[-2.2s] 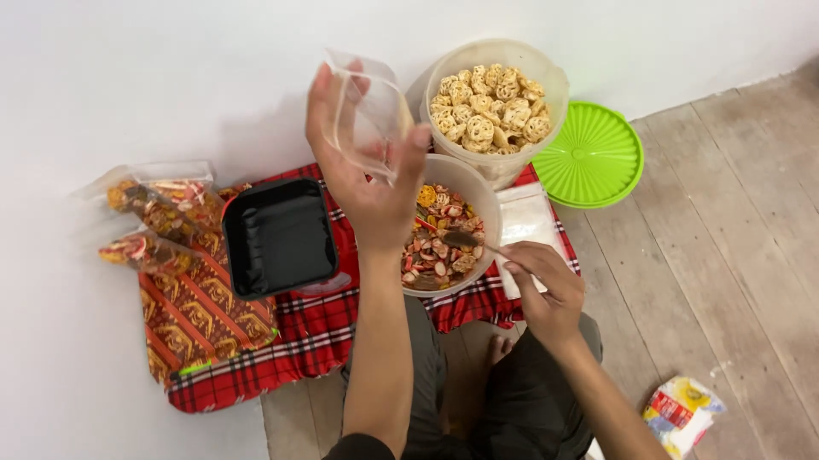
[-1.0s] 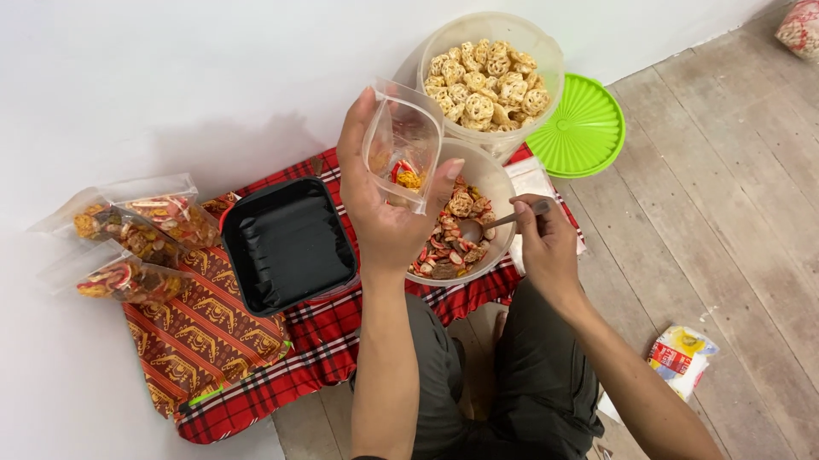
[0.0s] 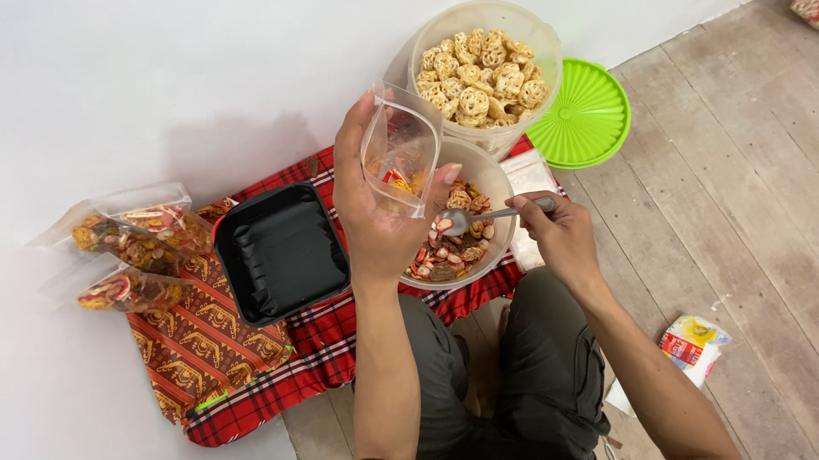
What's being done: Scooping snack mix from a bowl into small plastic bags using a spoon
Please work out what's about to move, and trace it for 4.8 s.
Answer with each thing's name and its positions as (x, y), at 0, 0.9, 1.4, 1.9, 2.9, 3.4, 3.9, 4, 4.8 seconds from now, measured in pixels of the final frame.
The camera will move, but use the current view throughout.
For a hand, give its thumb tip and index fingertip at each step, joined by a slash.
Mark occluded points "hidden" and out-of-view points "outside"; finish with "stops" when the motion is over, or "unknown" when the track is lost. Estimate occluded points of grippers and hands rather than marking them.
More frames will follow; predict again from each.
clear plastic zip bag: (401, 151) (397, 151) (402, 150) (405, 149) (366, 188) (364, 154) (480, 177) (472, 176) (415, 159)
long metal spoon: (494, 213) (477, 211) (473, 219) (467, 226) (491, 222) (560, 186) (612, 132) (614, 134) (491, 238)
left hand: (447, 167)/(368, 102) (445, 167)/(367, 102) (450, 167)/(373, 102) (452, 168)/(377, 102) (335, 212)/(302, 111) (425, 179)/(327, 109) (523, 228)/(447, 101) (515, 231)/(444, 102) (469, 189)/(385, 102)
right hand: (514, 199)/(506, 207) (491, 204)/(484, 204) (482, 212)/(478, 212) (478, 216)/(474, 220) (513, 203)/(502, 209) (602, 167)/(591, 170) (679, 112)/(662, 113) (673, 125)/(651, 130) (500, 241)/(494, 231)

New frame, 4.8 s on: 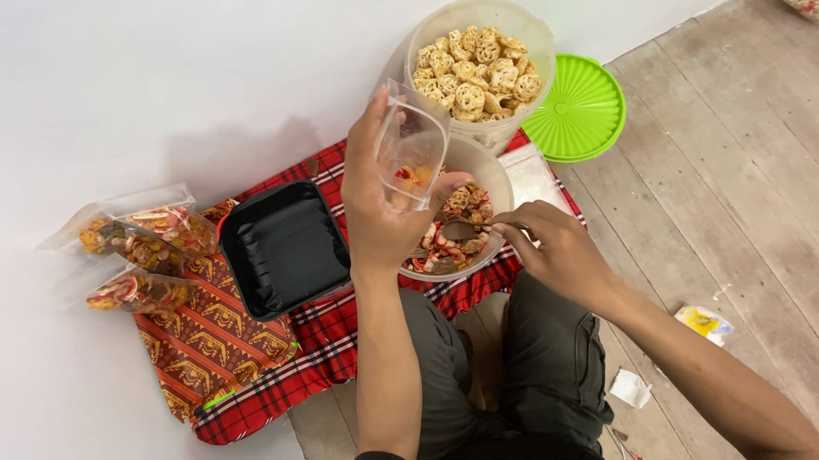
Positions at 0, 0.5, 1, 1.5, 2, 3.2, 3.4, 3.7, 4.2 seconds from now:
clear plastic zip bag: (412, 149) (377, 177) (360, 166) (365, 157) (373, 157) (373, 148) (374, 146) stops
long metal spoon: (489, 229) (487, 230) (493, 187) (481, 211) (502, 216) (493, 187) (492, 187) (484, 190) (496, 192)
left hand: (465, 178)/(381, 95) (350, 230)/(334, 92) (374, 231)/(311, 103) (383, 226)/(319, 102) (393, 224)/(329, 101) (401, 217)/(339, 97) (401, 215)/(342, 97) (402, 214)/(342, 97) (402, 214)/(349, 96)
right hand: (498, 231)/(492, 222) (491, 227)/(486, 225) (504, 203)/(496, 189) (483, 228)/(476, 211) (517, 233)/(505, 219) (511, 176)/(505, 177) (507, 181)/(502, 179) (490, 193)/(486, 187) (511, 177)/(506, 185)

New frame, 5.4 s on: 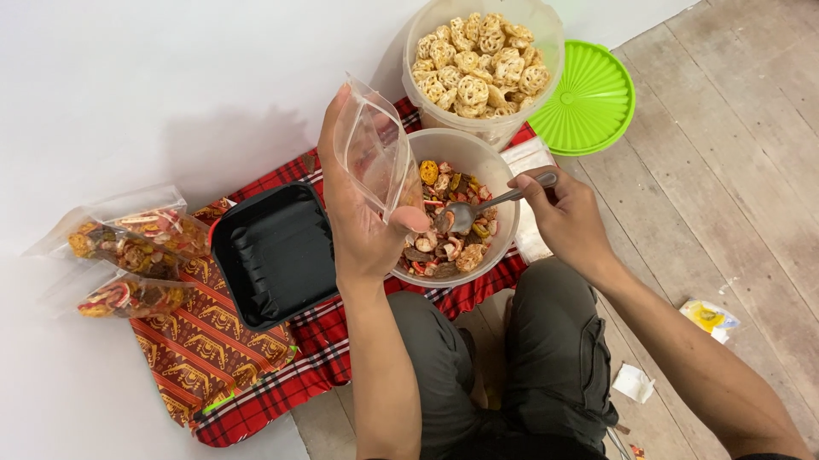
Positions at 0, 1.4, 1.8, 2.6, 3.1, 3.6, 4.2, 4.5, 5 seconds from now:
clear plastic zip bag: (377, 151) (371, 158) (374, 155) (372, 153) (372, 152) (369, 154) (365, 156) (375, 178) (370, 194)
long metal spoon: (499, 199) (514, 190) (510, 190) (487, 191) (479, 182) (485, 195) (501, 201) (518, 190) (534, 190)
left hand: (409, 231)/(346, 99) (395, 228)/(334, 98) (396, 231)/(343, 98) (394, 231)/(341, 99) (398, 227)/(339, 98) (395, 229)/(336, 99) (394, 225)/(330, 98) (364, 239)/(323, 101) (283, 238)/(290, 108)
right hand: (519, 180)/(511, 185) (543, 169)/(533, 175) (538, 172)/(528, 177) (497, 200)/(492, 190) (485, 184)/(482, 177) (506, 174)/(496, 182) (528, 180)/(521, 185) (551, 164)/(540, 172) (571, 163)/(561, 171)

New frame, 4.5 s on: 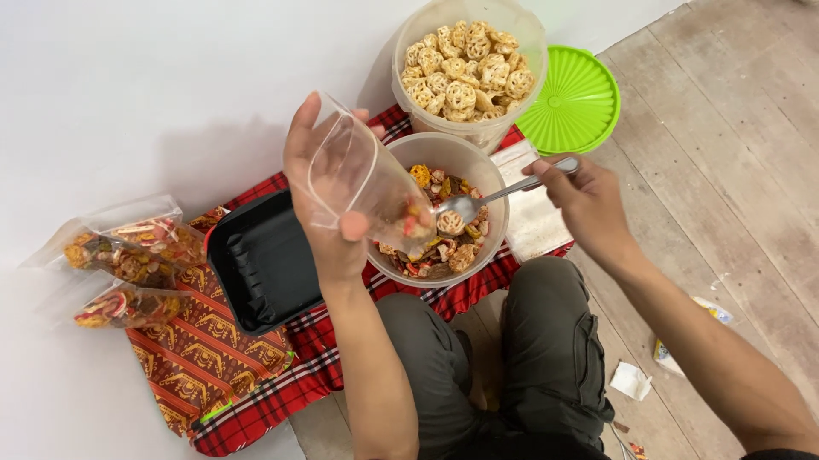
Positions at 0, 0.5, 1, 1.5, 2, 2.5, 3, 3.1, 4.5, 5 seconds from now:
clear plastic zip bag: (365, 179) (361, 195) (348, 177) (387, 175) (436, 159) (406, 163) (359, 170) (359, 167) (372, 159) (373, 162)
long metal spoon: (507, 190) (523, 189) (519, 188) (533, 181) (642, 51) (647, 43) (511, 205) (501, 229) (463, 237) (484, 251)
left hand: (355, 237)/(313, 107) (276, 238)/(281, 114) (393, 254)/(297, 116) (461, 232)/(344, 117) (493, 210)/(396, 92) (454, 201)/(384, 95) (426, 198)/(316, 111) (427, 205)/(318, 111) (443, 200)/(329, 107) (445, 206)/(335, 105)
right hand: (538, 164)/(527, 172) (557, 163)/(548, 171) (554, 160)/(547, 169) (573, 153)/(561, 160) outside/(712, 16) (766, 35)/(724, 32) (552, 191)/(535, 187) (519, 223)/(504, 222) (490, 253)/(469, 251) (510, 265)/(486, 264)

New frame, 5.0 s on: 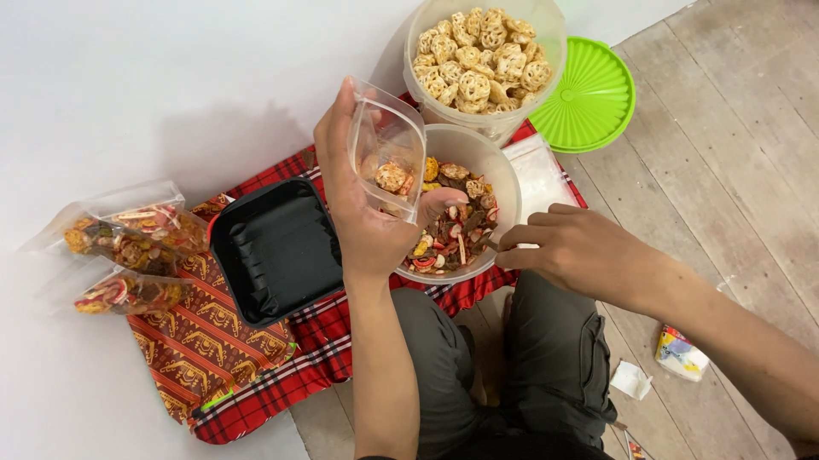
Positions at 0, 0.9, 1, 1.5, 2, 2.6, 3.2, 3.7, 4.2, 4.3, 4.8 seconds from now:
clear plastic zip bag: (386, 153) (381, 148) (382, 148) (376, 172) (333, 213) (401, 158) (424, 184) (373, 148) (378, 158) (376, 157) (382, 175)
long metal spoon: (494, 248) (451, 173) (463, 169) (498, 171) (530, 179) (584, 132) (557, 130) (651, 96) (512, 185) (510, 185) (509, 194)
left hand: (460, 201)/(348, 92) (453, 191)/(340, 91) (456, 191)/(341, 89) (393, 210)/(319, 89) (178, 261)/(267, 103) (450, 222)/(386, 95) (450, 213)/(423, 104) (439, 177)/(339, 92) (407, 229)/(336, 87) (403, 232)/(338, 88) (376, 254)/(350, 94)
right hand: (520, 263)/(495, 261) (472, 176)/(457, 169) (473, 171)/(467, 163) (516, 150)/(514, 156) (561, 156)/(557, 159) (632, 108)/(625, 111) (648, 143)/(625, 156) (736, 127)/(714, 113) (527, 193)/(520, 187) (525, 193)/(517, 188) (522, 198)/(508, 193)

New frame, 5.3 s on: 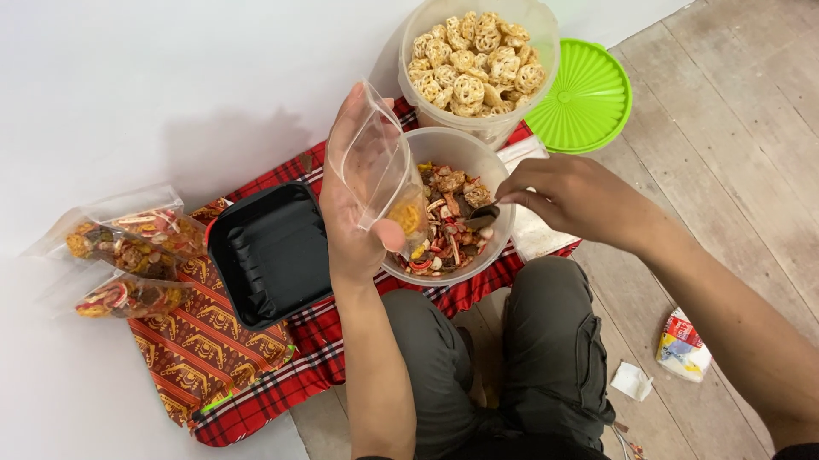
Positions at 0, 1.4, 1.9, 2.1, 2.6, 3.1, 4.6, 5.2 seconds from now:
clear plastic zip bag: (377, 169) (375, 168) (377, 166) (380, 162) (384, 154) stops
long metal spoon: (496, 204) (482, 211) (481, 207) (475, 212) (471, 215) (467, 214) (489, 199) (465, 200)
left hand: (391, 248)/(358, 100) (392, 244)/(357, 101) (396, 242)/(360, 102) (399, 241)/(365, 105) (413, 239)/(371, 102) stops
right hand: (505, 202)/(497, 200) (488, 195)/(488, 191) (490, 196)/(487, 195) (484, 197)/(482, 197) (480, 201)/(477, 203) (474, 209)/(470, 203) (507, 182)/(503, 189) (474, 191)/(471, 190)

